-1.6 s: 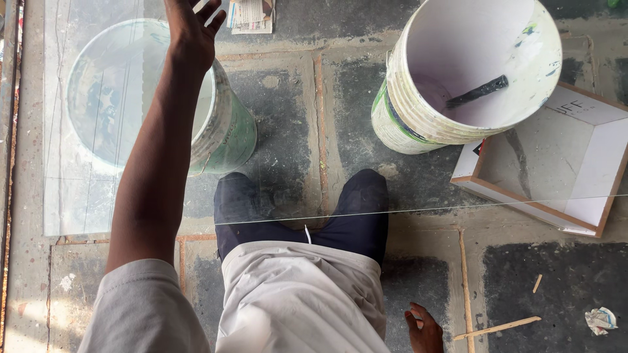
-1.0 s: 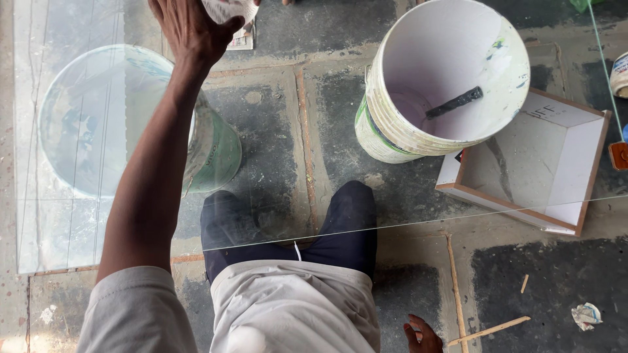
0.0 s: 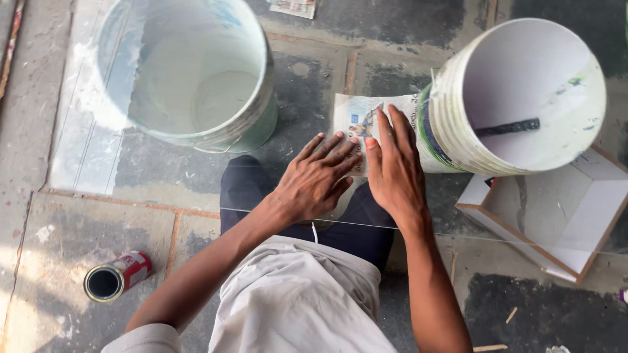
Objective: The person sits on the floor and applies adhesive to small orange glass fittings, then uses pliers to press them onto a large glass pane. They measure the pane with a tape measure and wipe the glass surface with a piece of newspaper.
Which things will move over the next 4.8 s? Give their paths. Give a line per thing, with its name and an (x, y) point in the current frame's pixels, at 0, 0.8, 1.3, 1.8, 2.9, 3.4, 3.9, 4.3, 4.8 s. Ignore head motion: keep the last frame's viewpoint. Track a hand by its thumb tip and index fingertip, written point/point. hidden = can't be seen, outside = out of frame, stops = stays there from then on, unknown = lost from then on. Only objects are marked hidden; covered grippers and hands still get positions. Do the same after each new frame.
piece of newspaper: (374, 132) (261, 91) (202, 156) (312, 86) (219, 200) (177, 233) (137, 153) (101, 145) (124, 177)
open red tin can: (118, 277) (118, 277) (118, 277) (118, 277) (194, 262) (227, 276) (205, 181) (190, 162) (204, 200)
left hand: (349, 180)/(356, 148) (84, 206)/(91, 187) (72, 202)/(83, 181) (180, 259)/(151, 294) (195, 227)/(149, 217) (247, 282)/(209, 225) (250, 212)/(173, 129) (234, 201)/(143, 112) (248, 225)/(173, 156)
right hand: (372, 150)/(384, 123) (258, 106)/(240, 76) (194, 192)/(166, 165) (294, 104)/(306, 58) (223, 203)/(213, 186) (190, 218)/(189, 207) (253, 173)/(243, 170) (350, 34)/(340, 17) (231, 212)/(240, 209)

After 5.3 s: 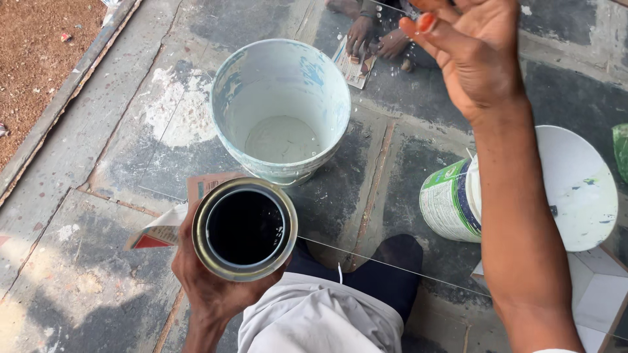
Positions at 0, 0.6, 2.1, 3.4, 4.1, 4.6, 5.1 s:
piece of newspaper: (182, 213) (101, 313) (347, 222) (338, 230) (354, 211) (353, 212) (363, 205)
open red tin can: (244, 228) (144, 279) (147, 304) stops
left hand: (283, 257)/(205, 199) (184, 270)/(111, 279) (361, 313)/(356, 282) (290, 270)/(281, 252) (365, 262)/(358, 229) (370, 245)/(369, 219) (345, 251)/(349, 216)
right hand: (428, 24)/outside (576, 228)/(599, 223) (364, 236)/(369, 205) (340, 244)/(353, 205) (388, 212)/(409, 180) (381, 208)/(374, 188) (353, 207)/(374, 175)

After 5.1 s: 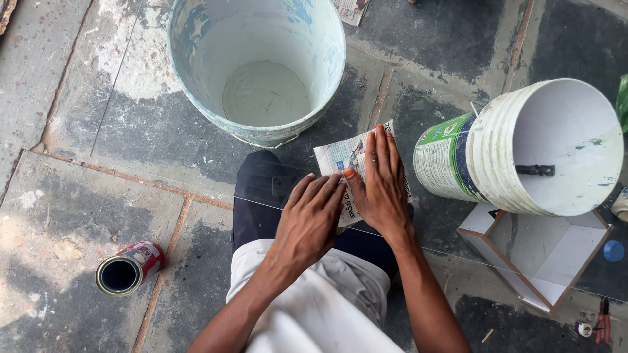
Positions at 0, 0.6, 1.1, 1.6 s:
piece of newspaper: (357, 169) (440, 122) (406, 92) hidden
left hand: (337, 218)/(341, 181) (268, 221)/(245, 197) (267, 208)/(248, 199) (259, 217)/(244, 205)
right hand: (346, 171)/(371, 134) (430, 113)/(454, 89) (395, 89)/(409, 58) unknown

